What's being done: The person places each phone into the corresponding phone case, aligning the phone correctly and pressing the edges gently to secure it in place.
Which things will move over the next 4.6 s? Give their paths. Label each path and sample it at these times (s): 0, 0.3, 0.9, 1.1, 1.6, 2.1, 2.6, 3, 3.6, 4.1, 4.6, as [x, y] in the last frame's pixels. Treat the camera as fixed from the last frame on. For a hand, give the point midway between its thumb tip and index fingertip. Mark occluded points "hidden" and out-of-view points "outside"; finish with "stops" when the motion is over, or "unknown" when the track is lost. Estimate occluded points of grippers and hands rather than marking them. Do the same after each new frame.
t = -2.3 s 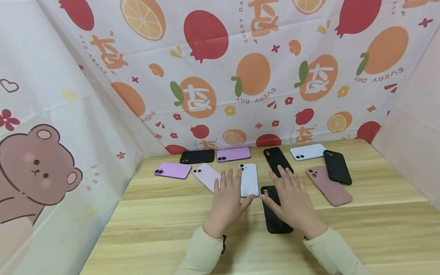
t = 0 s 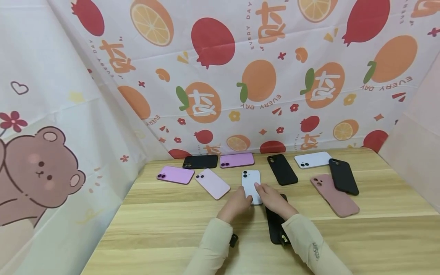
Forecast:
white phone: [252, 186] [251, 186] [251, 187] [251, 187] [251, 185] [251, 182] [250, 178] [245, 171] [242, 170] [241, 172] [239, 180]
left hand: [235, 193] [237, 195] [233, 188] [232, 186] [229, 184] [232, 187] [230, 185] [227, 173] [227, 172] [227, 173] [225, 181]
right hand: [245, 187] [244, 189] [246, 186] [248, 185] [250, 182] [247, 185] [248, 182] [248, 176] [246, 176] [246, 177] [256, 185]

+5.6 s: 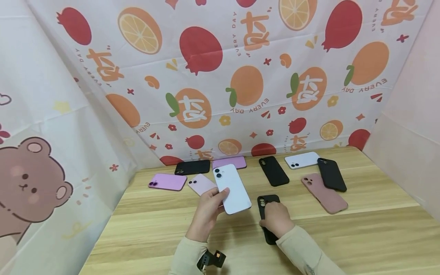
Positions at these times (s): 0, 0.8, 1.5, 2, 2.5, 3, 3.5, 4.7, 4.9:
white phone: [232, 189] [234, 189] [241, 194] [239, 195] [235, 195] [236, 194] hidden hidden hidden
black phone case: [272, 218] [266, 200] [255, 192] [252, 192] [247, 194] [248, 192] [248, 192] [252, 180] [250, 179]
left hand: [218, 190] [218, 191] [227, 196] [230, 197] [230, 197] [230, 194] [229, 191] [239, 203] [237, 200]
right hand: [254, 220] [254, 195] [244, 185] [241, 187] [237, 188] [247, 185] [245, 191] [251, 181] [246, 186]

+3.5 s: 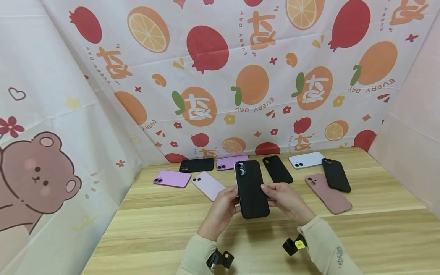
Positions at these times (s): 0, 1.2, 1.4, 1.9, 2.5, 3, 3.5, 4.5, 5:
black phone case: [252, 189] [256, 178] [254, 177] [252, 175] [247, 180] [248, 183] [256, 188] [251, 194] [253, 195]
left hand: [233, 188] [243, 200] [241, 198] [239, 196] [225, 181] [225, 185] [234, 189] [226, 183] [230, 185]
right hand: [248, 189] [255, 179] [250, 184] [248, 194] [248, 199] [247, 200] [255, 181] [248, 188] [253, 177]

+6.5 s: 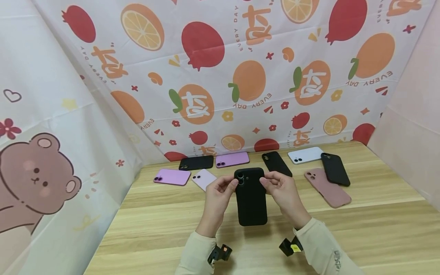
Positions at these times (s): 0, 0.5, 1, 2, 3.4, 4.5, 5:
black phone case: [251, 196] [250, 197] [252, 198] [251, 200] [246, 197] [247, 185] [249, 182]
left hand: [226, 180] [225, 180] [228, 182] [228, 181] [226, 182] [229, 184] [230, 196]
right hand: [250, 178] [248, 179] [252, 174] [250, 179] [244, 187] [243, 190] [246, 186]

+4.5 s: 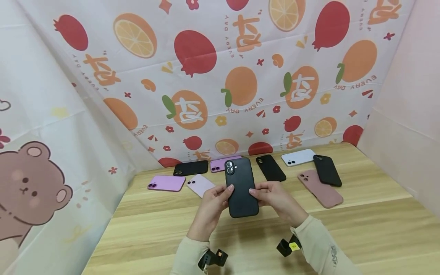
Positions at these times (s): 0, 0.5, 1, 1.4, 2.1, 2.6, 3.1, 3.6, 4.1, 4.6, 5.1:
black phone case: [241, 188] [243, 185] [231, 183] [226, 187] [216, 203] [209, 216] [204, 224] [202, 228] stops
left hand: [223, 188] [225, 199] [215, 199] [209, 203] [196, 211] [187, 222] [182, 229] [184, 233] stops
right hand: [238, 193] [240, 188] [232, 198] [227, 206] [215, 206] [205, 218] [201, 228] [200, 230] [199, 231] [201, 235] [202, 236]

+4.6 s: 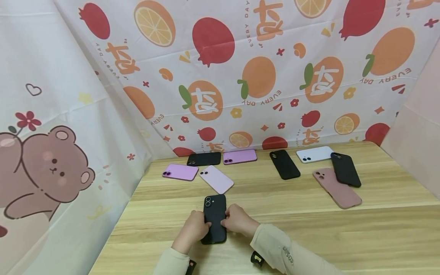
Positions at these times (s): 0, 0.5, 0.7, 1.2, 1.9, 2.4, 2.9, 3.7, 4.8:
left hand: [195, 224] [196, 224] [196, 224] [196, 222] [199, 198] [208, 165] [214, 160] [217, 160] [212, 159]
right hand: [212, 226] [213, 226] [212, 226] [212, 226] [217, 201] [241, 160] [243, 157] [242, 155] [244, 162]

